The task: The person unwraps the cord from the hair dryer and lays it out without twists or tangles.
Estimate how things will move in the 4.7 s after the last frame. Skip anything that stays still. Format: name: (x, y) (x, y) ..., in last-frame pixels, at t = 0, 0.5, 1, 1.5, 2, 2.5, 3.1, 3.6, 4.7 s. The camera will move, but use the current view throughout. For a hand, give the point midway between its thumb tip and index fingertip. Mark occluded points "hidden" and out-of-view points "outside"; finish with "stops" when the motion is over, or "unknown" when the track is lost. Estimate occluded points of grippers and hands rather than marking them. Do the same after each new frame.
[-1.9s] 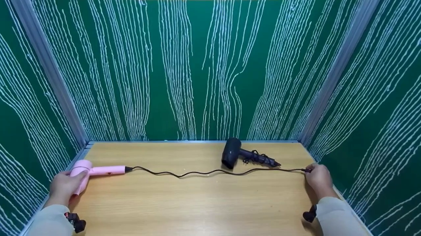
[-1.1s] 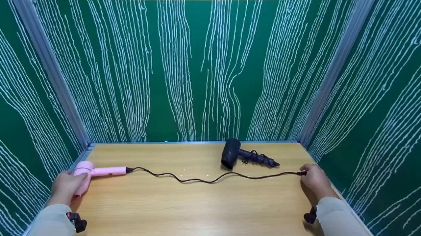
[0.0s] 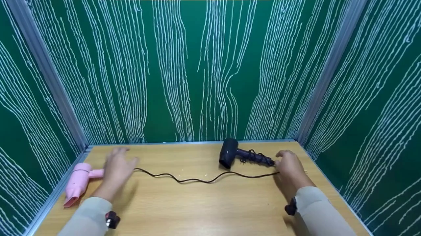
black hair dryer: (236, 153) (236, 153) (236, 153) (236, 152) (234, 152) (233, 152) (231, 146) (222, 141) (180, 166)
left hand: (142, 151) (190, 155) (216, 166) (231, 172) (235, 173) (235, 171) (229, 168) (210, 160) (179, 150)
right hand: (284, 157) (269, 155) (264, 157) (261, 157) (257, 156) (254, 157) (255, 151) (247, 146) (211, 164)

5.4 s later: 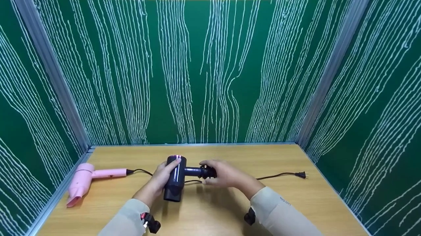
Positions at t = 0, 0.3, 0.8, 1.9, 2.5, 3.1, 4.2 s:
black hair dryer: (182, 172) (184, 174) (187, 177) (181, 166) (179, 163) (179, 163) (181, 171)
left hand: (187, 159) (190, 160) (194, 163) (182, 153) (181, 150) (182, 151) (186, 157)
right hand: (210, 171) (213, 166) (212, 166) (211, 163) (209, 173) (208, 175) (217, 158)

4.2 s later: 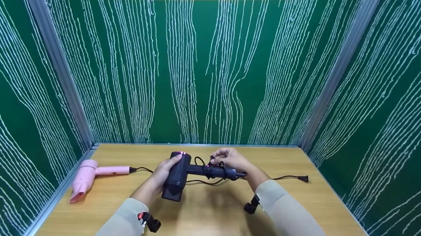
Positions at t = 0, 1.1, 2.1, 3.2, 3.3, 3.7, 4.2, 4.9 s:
black hair dryer: (185, 170) (181, 165) (181, 163) (183, 168) stops
left hand: (190, 157) (181, 153) (181, 151) (186, 154) (187, 155) (187, 157) (185, 158) (183, 158)
right hand: (220, 159) (217, 160) (219, 171) (219, 173) (220, 173) (224, 163) (227, 154) (225, 150)

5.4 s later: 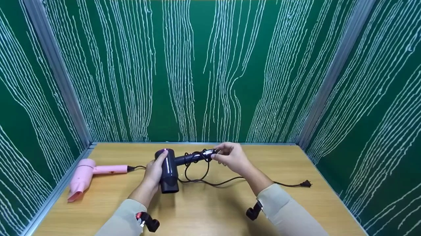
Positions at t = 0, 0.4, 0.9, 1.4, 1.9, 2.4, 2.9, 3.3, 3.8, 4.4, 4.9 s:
black hair dryer: (174, 164) (173, 162) (173, 161) (173, 162) (175, 168) (178, 173) (178, 172) (177, 171) (173, 165) (172, 162) (172, 160)
left hand: (175, 154) (171, 152) (170, 151) (172, 151) (178, 155) (182, 160) (183, 159) (181, 158) (174, 154) (169, 151) (170, 150)
right hand: (221, 153) (225, 155) (230, 157) (230, 155) (230, 149) (228, 144) (227, 137) (226, 136) (226, 140) (227, 146) (229, 149)

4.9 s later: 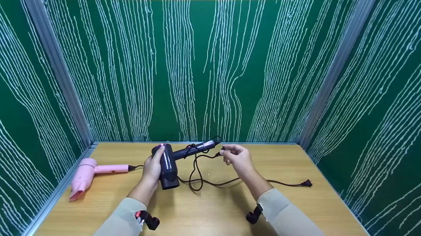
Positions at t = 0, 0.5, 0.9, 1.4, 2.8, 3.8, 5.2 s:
black hair dryer: (172, 159) (174, 157) (174, 160) (176, 167) (176, 169) (171, 162) (170, 153)
left hand: (171, 149) (174, 148) (176, 148) (179, 153) (180, 155) (170, 150) (170, 143)
right hand: (230, 148) (232, 149) (232, 149) (230, 141) (232, 125) (229, 133) (231, 146)

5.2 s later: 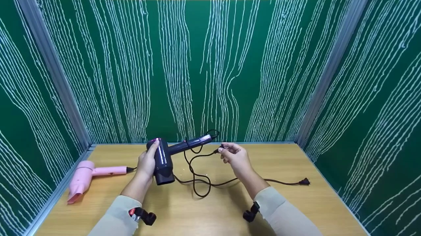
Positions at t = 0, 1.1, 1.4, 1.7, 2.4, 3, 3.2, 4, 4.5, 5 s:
black hair dryer: (167, 153) (174, 165) (173, 168) (171, 170) (165, 171) (163, 164) (162, 162) (159, 154) (154, 160) (136, 180)
left hand: (167, 143) (176, 152) (175, 154) (176, 157) (168, 158) (163, 153) (162, 151) (158, 144) (155, 148) (139, 164)
right hand: (228, 146) (230, 142) (232, 137) (235, 133) (239, 126) (237, 125) (236, 127) (236, 130) (243, 130) (264, 128)

